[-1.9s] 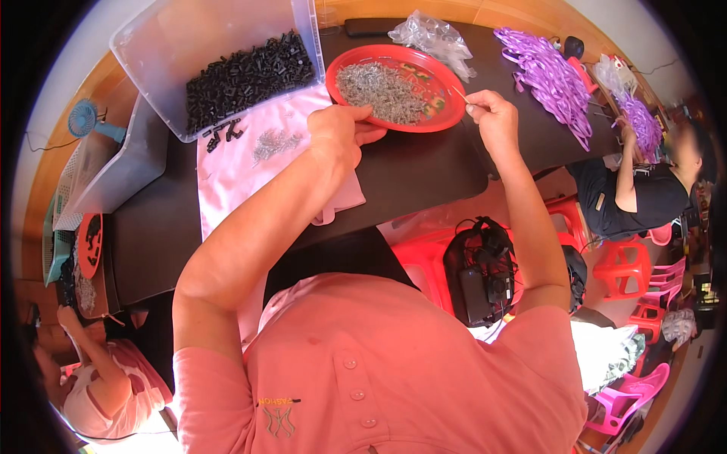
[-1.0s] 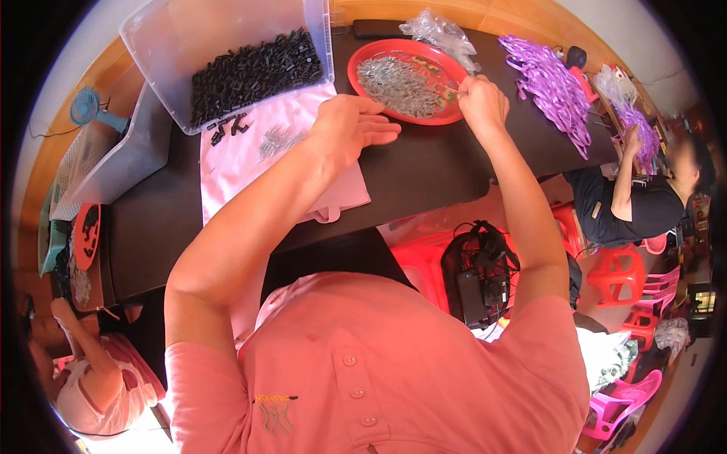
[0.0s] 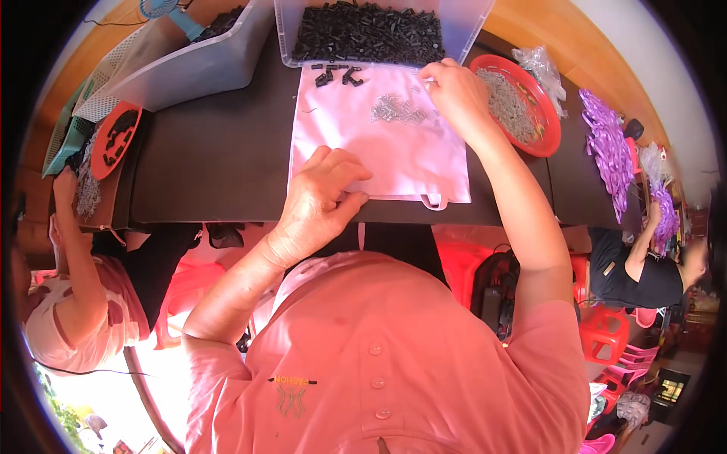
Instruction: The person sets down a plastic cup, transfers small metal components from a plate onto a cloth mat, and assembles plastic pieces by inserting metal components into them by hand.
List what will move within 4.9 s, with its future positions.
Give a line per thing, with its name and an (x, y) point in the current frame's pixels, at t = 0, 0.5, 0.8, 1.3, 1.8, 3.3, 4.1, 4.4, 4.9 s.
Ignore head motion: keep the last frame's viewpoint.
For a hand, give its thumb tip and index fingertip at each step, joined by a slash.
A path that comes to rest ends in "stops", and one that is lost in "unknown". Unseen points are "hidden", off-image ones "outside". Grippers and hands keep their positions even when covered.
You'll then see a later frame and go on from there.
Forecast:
thin metal pin: hidden hidden hidden hidden hidden (378, 90) (402, 84) stops
left hand: (358, 195)/(365, 178) (330, 170)/(334, 157) (336, 142)/(341, 134) (367, 111)/(372, 105) (342, 89)/(349, 84) (362, 96)/(370, 98) (363, 122)/(358, 117) (364, 124)/(365, 117) (365, 119)/(363, 114)
right hand: (433, 86)/(426, 80) (429, 83)/(425, 79) (424, 81)/(422, 79) (419, 83)/(420, 81) (429, 85)/(427, 82) (397, 91)/(394, 82) (408, 87)/(410, 82) stops

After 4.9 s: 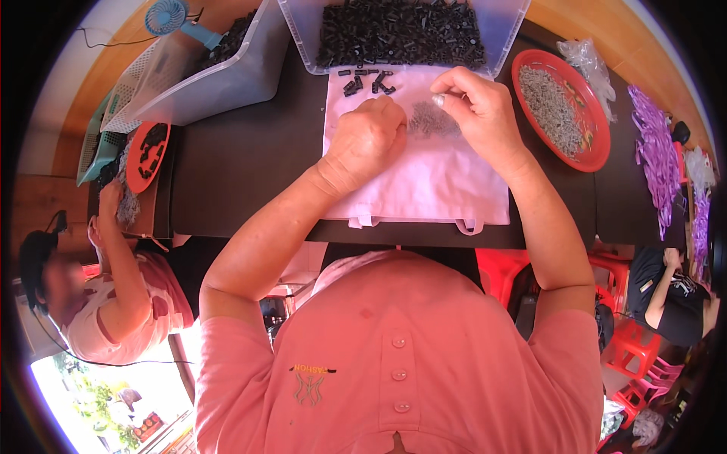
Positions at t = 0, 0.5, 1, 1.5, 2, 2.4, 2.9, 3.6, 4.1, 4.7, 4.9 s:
thin metal pin: (435, 95) (430, 96) (407, 105) (406, 104) (426, 89) (429, 90) (428, 88) (429, 84) (426, 88) stops
small black plastic piece: hidden hidden hidden hidden hidden hidden hidden (366, 68) (417, 90) stops
left hand: (400, 128)/(398, 124) (400, 122)/(397, 117) (398, 104)/(402, 113) (394, 104)/(398, 115) (386, 119)/(380, 117) (336, 75)/(336, 68) (343, 80)/(337, 74) (360, 69)/(370, 66) (406, 85)/(417, 85) stops
right hand: (442, 96)/(442, 89) (439, 98)/(438, 91) (421, 108)/(414, 98) (417, 107)/(416, 101) (441, 91)/(437, 85) (443, 93)/(439, 85) (442, 92)/(438, 84) (440, 89)/(439, 82) (434, 89)/(434, 85) (429, 97)/(428, 92) (431, 94)/(432, 90)

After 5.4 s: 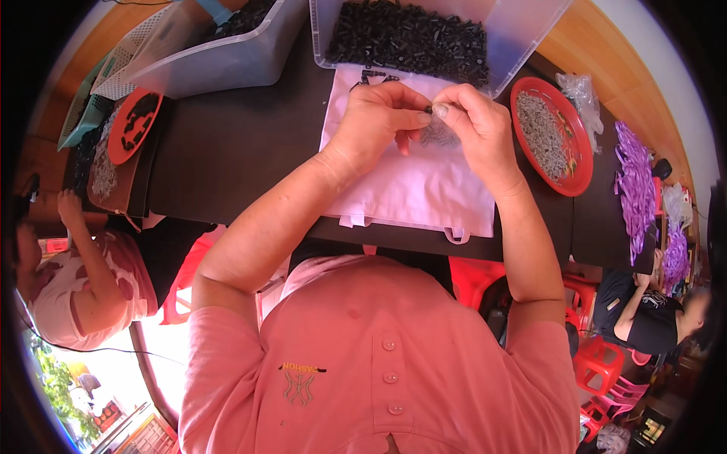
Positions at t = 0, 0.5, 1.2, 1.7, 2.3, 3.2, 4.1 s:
small black plastic piece: (428, 110) (383, 60) (390, 67) (410, 88) (413, 91) (410, 89) (436, 99)
small black plastic piece: hidden hidden (411, 87) (418, 83) (418, 86) (413, 84) (440, 96)
left hand: (428, 117)/(428, 110) (382, 63)/(384, 61) (388, 70)/(389, 68) (409, 95)/(411, 89) (413, 97)/(414, 92) (406, 92)/(407, 91) (419, 89)/(424, 102)
right hand: (442, 106)/(442, 104) (440, 95)/(436, 81) (415, 94)/(414, 85) (425, 85)/(419, 78) (428, 90)/(421, 78) (414, 107)/(416, 87) (430, 107)/(442, 97)

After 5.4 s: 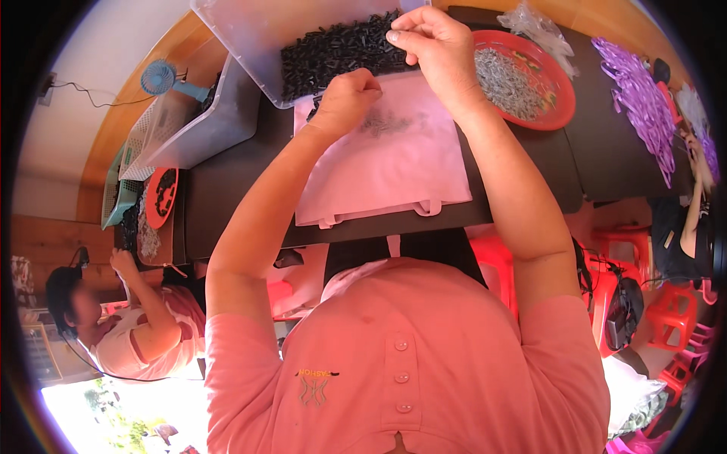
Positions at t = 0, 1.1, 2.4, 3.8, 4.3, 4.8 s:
thin metal pin: (392, 31) (350, 88) (351, 86) (351, 90) (356, 104) (351, 102)
left hand: (377, 95)/(374, 92) (356, 92)/(348, 88) (332, 108)/(331, 100) (344, 106)/(341, 86) (347, 118)/(351, 89) (347, 115)/(349, 88)
right hand: (391, 35)/(397, 28) (357, 84)/(363, 96) (361, 85)/(361, 89) (357, 89)/(360, 92) (359, 103)/(366, 106) (352, 101)/(360, 108)

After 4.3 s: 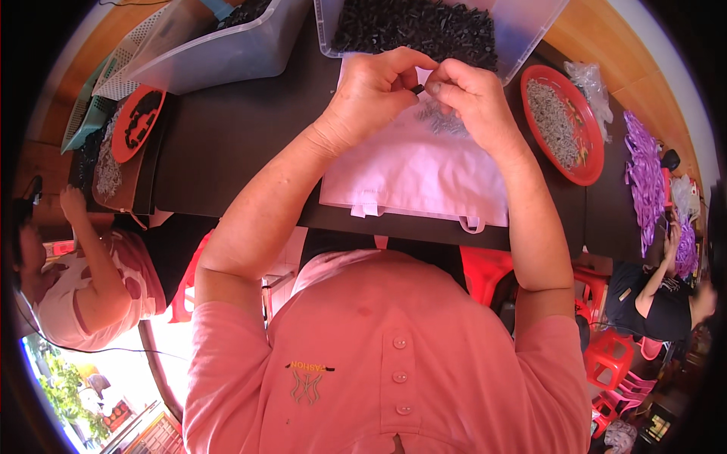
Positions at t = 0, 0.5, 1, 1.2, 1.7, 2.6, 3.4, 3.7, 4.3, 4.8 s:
small black plastic piece: (417, 89) (420, 85) (421, 83) (424, 87) (415, 80) (390, 38) (415, 63) (412, 72) (420, 77) (425, 83)
small black plastic piece: hidden hidden hidden hidden hidden (392, 101) (424, 66) (424, 68) (424, 75) (429, 80)
left hand: (410, 96)/(430, 69) (414, 94)/(431, 67) (420, 91)/(426, 70) (422, 95)/(428, 63) (412, 86)/(416, 56) (382, 40)/(384, 41) (402, 69)/(407, 63) (405, 73)/(410, 72) (418, 81)/(420, 78) (421, 88)/(423, 85)
right hand: (432, 88)/(434, 92) (430, 84)/(431, 93) (431, 72)/(434, 83) (429, 73)/(432, 82) (427, 94)/(422, 75) (397, 104)/(397, 97) (433, 72)/(425, 63) (434, 70)/(426, 62) (441, 76)/(429, 67) (437, 78)/(426, 69)

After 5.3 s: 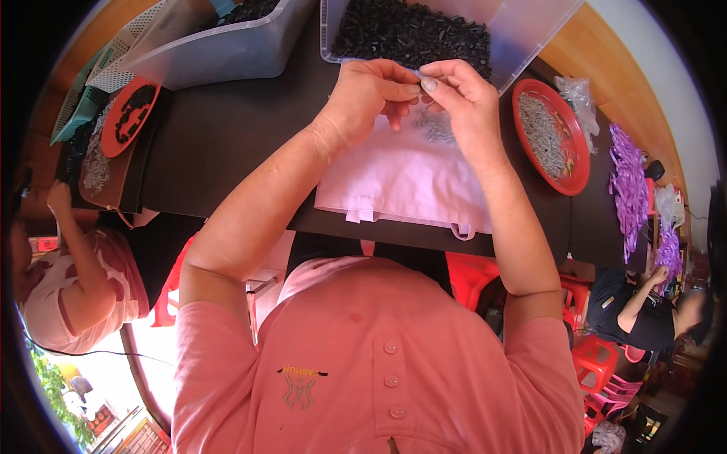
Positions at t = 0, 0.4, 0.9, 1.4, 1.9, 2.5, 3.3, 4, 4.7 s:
small black plastic piece: (418, 85) (422, 86) (422, 89) (417, 87) (424, 87) (436, 98) hidden hidden hidden
small black plastic piece: (421, 83) (425, 84) (424, 86) (420, 85) (428, 83) (440, 95) hidden hidden hidden
thin metal pin: hidden hidden hidden hidden hidden hidden (532, 58) (492, 61) (438, 79)
left hand: (416, 86)/(418, 87) (419, 90)/(421, 87) (419, 96)/(420, 92) (412, 91)/(414, 90) (418, 85)/(421, 85) (428, 90)/(436, 97) (444, 101)/(450, 97) (449, 78)/(447, 84) (426, 72)/(432, 81)
right hand: (426, 82)/(424, 73) (431, 82)/(429, 78) (430, 85)/(429, 80) (421, 95)/(422, 86) (421, 96)/(428, 77) (425, 100)/(440, 88) (532, 61)/(537, 61) (493, 69)/(495, 58) (440, 86)/(439, 74)

